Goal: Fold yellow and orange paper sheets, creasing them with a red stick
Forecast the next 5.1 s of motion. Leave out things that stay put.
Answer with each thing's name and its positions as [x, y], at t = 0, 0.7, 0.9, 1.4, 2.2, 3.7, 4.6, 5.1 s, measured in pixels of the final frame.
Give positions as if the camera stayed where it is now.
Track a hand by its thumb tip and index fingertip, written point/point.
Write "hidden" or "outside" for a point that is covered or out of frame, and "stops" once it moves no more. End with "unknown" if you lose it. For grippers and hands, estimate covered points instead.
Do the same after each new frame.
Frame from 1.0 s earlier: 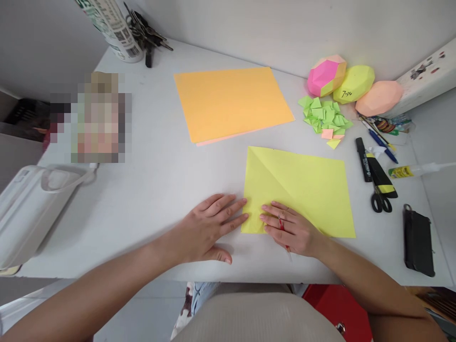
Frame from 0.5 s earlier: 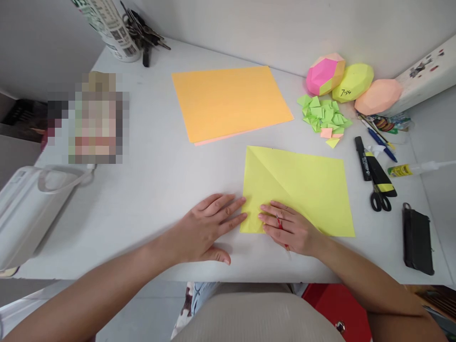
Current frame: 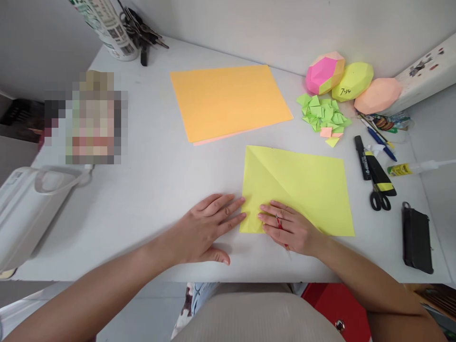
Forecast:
left hand: [231, 267]/[247, 216] [229, 297]/[260, 249] [229, 296]/[259, 253] [233, 292]/[259, 246] [232, 291]/[258, 243] [234, 265]/[250, 224] [231, 257]/[244, 221] [231, 255]/[245, 220]

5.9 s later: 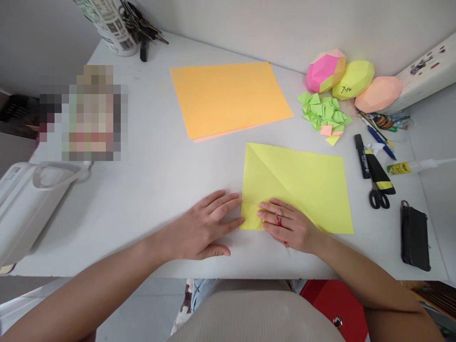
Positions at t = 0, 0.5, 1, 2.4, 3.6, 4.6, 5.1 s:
thin red stick: [280, 223] [280, 223] [280, 223] [280, 222] [314, 231] [297, 244] [297, 244]
left hand: [232, 254]/[245, 220] [231, 257]/[245, 220] [230, 256]/[245, 222] [241, 221]/[239, 226] [247, 222]/[265, 225] stops
right hand: [268, 228]/[262, 228] [268, 227]/[262, 228] [269, 228]/[262, 228] [270, 226]/[262, 229] [313, 219]/[284, 220] [278, 234]/[283, 241] [277, 234]/[283, 243]

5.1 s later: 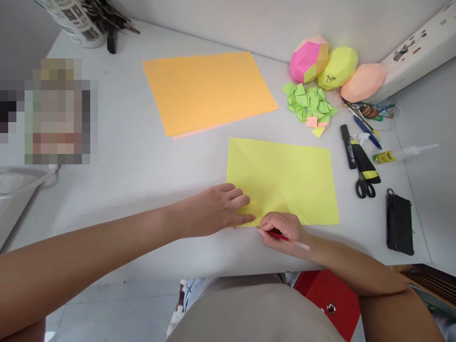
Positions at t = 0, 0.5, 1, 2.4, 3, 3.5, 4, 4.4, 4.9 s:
large yellow paper sheet: [282, 181] [282, 181] [282, 181] [282, 181] [286, 187] [287, 183] [276, 168] [273, 165] [274, 164]
thin red stick: [282, 237] [282, 237] [283, 237] [290, 215] [303, 201] [311, 225] [290, 210] stops
small folded yellow paper piece: [249, 211] [249, 211] [249, 211] [249, 211] [255, 209] [268, 204] [257, 192] stops
left hand: [235, 220]/[251, 219] [236, 220]/[252, 218] [236, 221]/[251, 219] [237, 221]/[253, 218] [245, 216]/[254, 206] [258, 202]/[267, 194] [247, 184]/[257, 183] [251, 194]/[258, 188] [252, 195]/[256, 192]
right hand: [263, 229]/[268, 237] [262, 229]/[269, 236] [263, 229]/[269, 237] [270, 212]/[276, 217] [286, 193]/[281, 192] [292, 210]/[283, 207] [279, 204]/[268, 203] [278, 205]/[268, 205] [279, 207]/[268, 207]

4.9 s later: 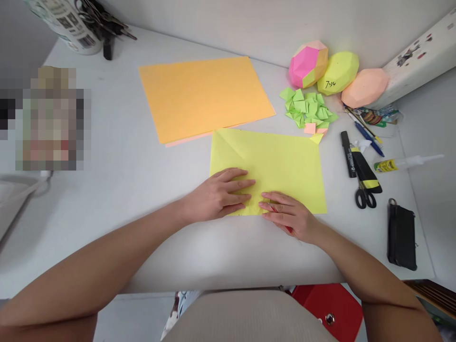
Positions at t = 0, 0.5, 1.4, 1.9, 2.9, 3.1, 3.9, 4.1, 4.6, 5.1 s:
thin red stick: [285, 223] [285, 223] [284, 211] stops
left hand: [244, 205]/[249, 201] [244, 206]/[249, 203] [245, 209]/[248, 202] [245, 208]/[249, 201] [244, 208]/[249, 202] [244, 208]/[249, 201] [245, 207]/[249, 202] [244, 208]/[249, 202] [241, 206]/[257, 218] [237, 206]/[260, 216]
right hand: [272, 217]/[260, 219] [271, 217]/[260, 218] [267, 207]/[265, 201] stops

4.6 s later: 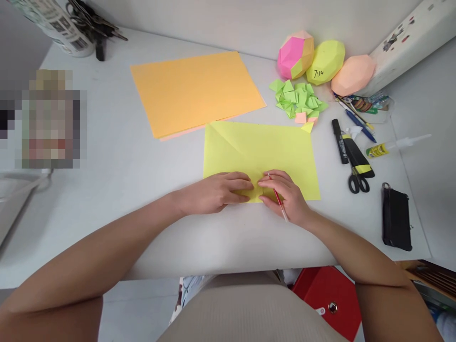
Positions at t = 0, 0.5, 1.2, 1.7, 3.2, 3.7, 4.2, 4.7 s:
left hand: [235, 193]/[251, 205] [232, 194]/[255, 203] [233, 194]/[254, 202] [234, 195]/[253, 202] [245, 200]/[245, 204] stops

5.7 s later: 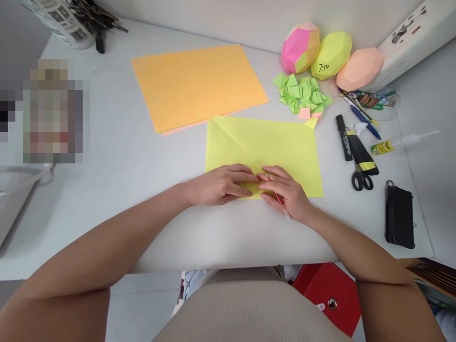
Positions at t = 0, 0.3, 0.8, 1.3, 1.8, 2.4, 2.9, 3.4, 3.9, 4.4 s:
thin red stick: [278, 197] [278, 197] [278, 197] [279, 196] [284, 196] [300, 204] [292, 211] stops
small folded yellow paper piece: [254, 189] [255, 189] [255, 189] [256, 189] [257, 189] [264, 187] stops
right hand: [263, 193]/[258, 189] [263, 194]/[258, 190] [263, 194]/[259, 190] [263, 193]/[259, 190] [266, 192]/[262, 187] [283, 194]/[275, 198] [274, 204]/[281, 208] stops

